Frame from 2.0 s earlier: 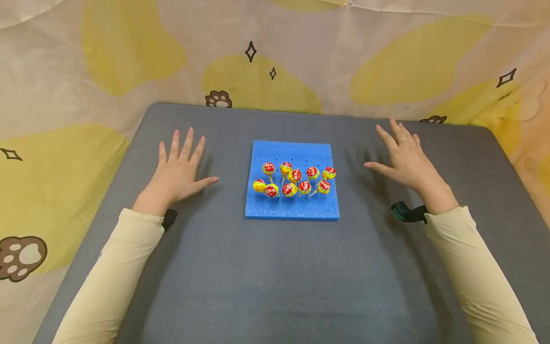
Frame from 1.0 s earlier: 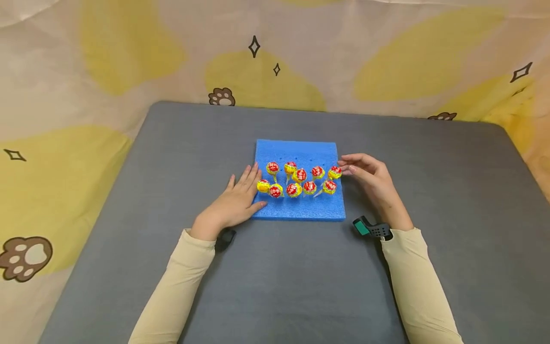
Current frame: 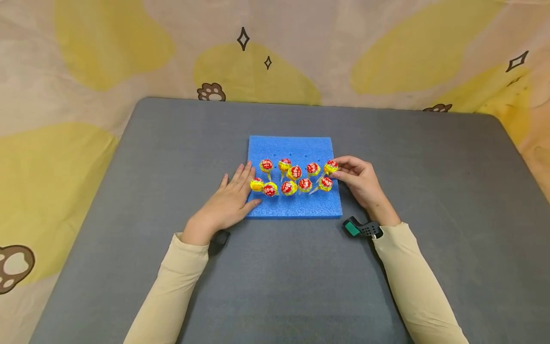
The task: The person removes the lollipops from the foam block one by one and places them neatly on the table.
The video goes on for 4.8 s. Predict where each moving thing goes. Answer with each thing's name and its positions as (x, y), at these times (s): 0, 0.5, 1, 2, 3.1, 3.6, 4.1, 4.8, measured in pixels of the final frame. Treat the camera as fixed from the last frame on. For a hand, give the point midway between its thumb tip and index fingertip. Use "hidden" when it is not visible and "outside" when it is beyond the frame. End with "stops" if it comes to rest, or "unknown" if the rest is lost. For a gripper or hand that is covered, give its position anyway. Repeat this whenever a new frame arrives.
yellow and red wrapped lollipop: (331, 168) (335, 165) (345, 158) (343, 158) stops
right hand: (329, 168) (335, 163) (345, 156) (342, 157) (342, 160) (343, 159) (339, 166) (328, 179)

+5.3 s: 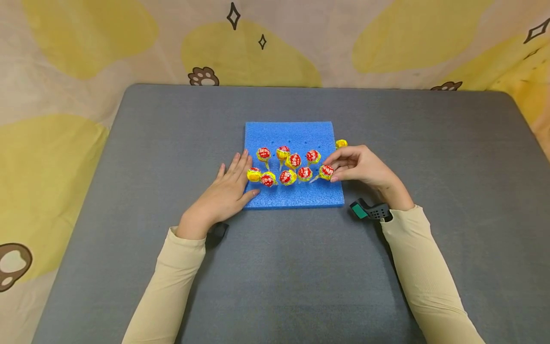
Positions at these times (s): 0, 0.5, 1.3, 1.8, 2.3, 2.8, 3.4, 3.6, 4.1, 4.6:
yellow and red wrapped lollipop: (327, 173) (326, 172) (328, 165) (330, 167) (331, 164) (330, 160) (344, 149) (352, 147) (361, 144) (357, 145)
right hand: (325, 172) (325, 171) (327, 164) (327, 166) (328, 163) (327, 159) (342, 149) (351, 145) (360, 140) (355, 141)

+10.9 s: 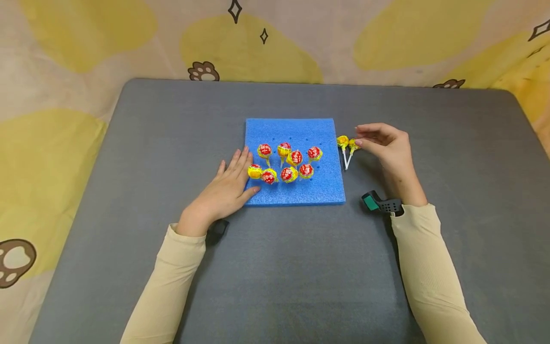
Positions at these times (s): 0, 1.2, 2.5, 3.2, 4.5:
yellow and red wrapped lollipop: (315, 154) (316, 153) (331, 141) (369, 131) (371, 146)
right hand: (353, 135) (312, 153) (331, 140) (369, 126) (370, 140)

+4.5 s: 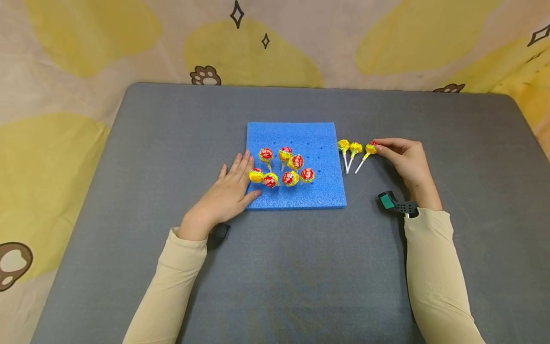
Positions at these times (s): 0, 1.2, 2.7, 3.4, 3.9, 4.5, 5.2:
yellow and red wrapped lollipop: (307, 176) (307, 176) (307, 176) (307, 176) (307, 175) (308, 173) (316, 168)
right hand: (371, 144) (369, 146) (364, 140) (327, 158) (307, 174) (306, 174) (314, 167)

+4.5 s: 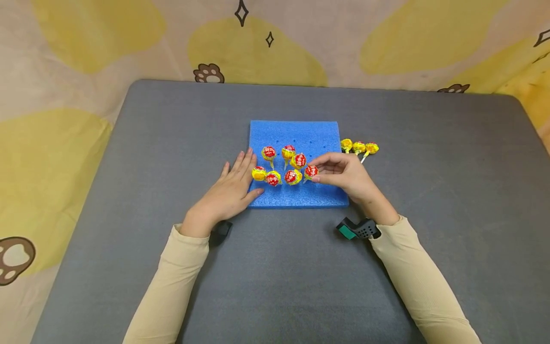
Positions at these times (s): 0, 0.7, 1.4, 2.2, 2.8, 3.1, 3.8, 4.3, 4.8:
yellow and red wrapped lollipop: (311, 172) (318, 167) (334, 156) (366, 141) (380, 138) (385, 137) (393, 146) (389, 150) (383, 151)
right hand: (309, 173) (317, 166) (331, 155) (365, 139) (378, 135) (383, 132) (394, 141) (386, 147) (382, 149)

